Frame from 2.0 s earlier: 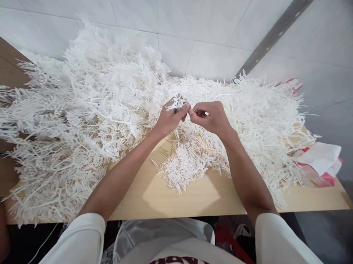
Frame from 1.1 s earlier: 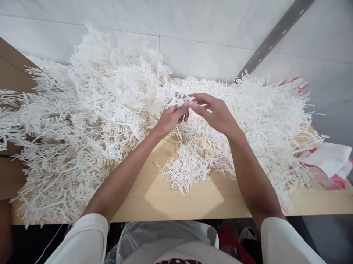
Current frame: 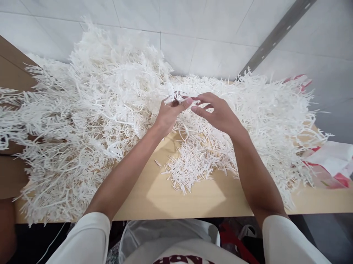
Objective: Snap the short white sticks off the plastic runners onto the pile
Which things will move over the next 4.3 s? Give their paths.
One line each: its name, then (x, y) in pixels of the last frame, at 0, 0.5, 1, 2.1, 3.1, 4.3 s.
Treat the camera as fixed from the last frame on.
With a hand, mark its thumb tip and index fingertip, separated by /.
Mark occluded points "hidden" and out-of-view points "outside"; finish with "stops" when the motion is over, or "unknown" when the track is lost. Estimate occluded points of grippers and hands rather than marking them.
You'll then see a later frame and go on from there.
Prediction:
white branched plastic runner: (178, 98) (188, 102) (186, 107) (178, 99) (184, 101) (176, 92)
left hand: (194, 97)/(189, 100) (199, 105)/(189, 107) (194, 108)/(183, 114) (190, 93)/(180, 106) (197, 98)/(184, 114) (191, 88)/(187, 94)
right hand: (193, 108)/(191, 103) (197, 105)/(197, 105) (195, 113)/(202, 117) (194, 104)/(191, 102) (199, 120)/(207, 122) (209, 98)/(210, 98)

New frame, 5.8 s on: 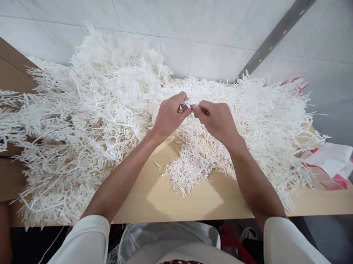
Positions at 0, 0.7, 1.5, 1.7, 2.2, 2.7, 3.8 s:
white branched plastic runner: (186, 105) (186, 102) (157, 72) (177, 84) (179, 86) (189, 97) (190, 101)
left hand: (190, 109)/(187, 110) (191, 107)/(187, 106) (169, 71)/(152, 80) (188, 87)/(176, 91) (190, 90)/(182, 94) (195, 101)/(189, 99) (199, 104)/(195, 103)
right hand: (192, 105)/(199, 119) (193, 105)/(193, 115) (191, 124)/(201, 125) (190, 123)/(192, 123) (190, 118)/(190, 115) (200, 100)/(196, 107) (196, 108)/(207, 120)

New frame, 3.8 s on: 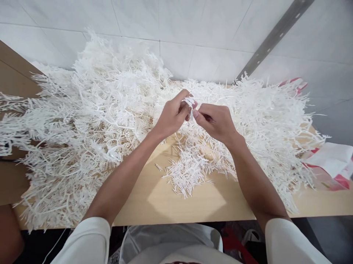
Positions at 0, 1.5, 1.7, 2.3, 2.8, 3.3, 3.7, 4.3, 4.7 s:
white branched plastic runner: (190, 103) (182, 104) (183, 103) (185, 105) (190, 115) (188, 120) stops
left hand: (198, 107)/(194, 106) (183, 92)/(180, 100) (190, 97)/(186, 103) (193, 100)/(186, 105) (198, 115)/(194, 115) (189, 119)/(183, 122) (190, 118)/(190, 118) (189, 117)/(187, 118) (187, 120)/(185, 123)
right hand: (195, 110)/(206, 122) (194, 112)/(190, 110) (190, 111)/(190, 116) (187, 121)/(197, 129) (213, 104)/(219, 107) (193, 124)/(206, 129) (193, 117)/(193, 120) (198, 107)/(194, 104) (190, 117)/(200, 124)

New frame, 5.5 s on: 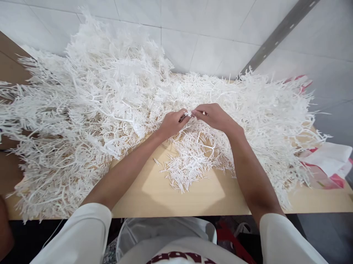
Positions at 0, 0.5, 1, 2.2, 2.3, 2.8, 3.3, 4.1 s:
white branched plastic runner: (188, 115) (189, 117) (187, 118) (196, 126) (192, 122) (193, 121) (193, 121) (205, 136)
left hand: (189, 117)/(186, 119) (188, 118)/(188, 117) (194, 115)/(180, 123) (192, 118)/(187, 124) (190, 113)/(187, 119) (190, 115)/(186, 122) (192, 120)/(186, 126) (195, 121)/(192, 127)
right hand: (192, 112)/(197, 121) (195, 110)/(192, 109) (189, 113)/(191, 115) (210, 90)/(206, 100) (203, 94)/(201, 98) (190, 101)/(192, 110) (200, 95)/(199, 107) (214, 88)/(206, 97)

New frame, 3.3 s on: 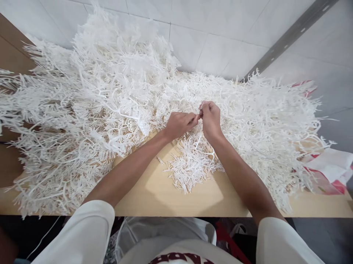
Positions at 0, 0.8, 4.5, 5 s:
white branched plastic runner: (200, 121) (211, 137) hidden hidden
right hand: (208, 95)/(206, 107) (224, 88)/(214, 97) (225, 180)/(223, 179) (223, 180)/(221, 178)

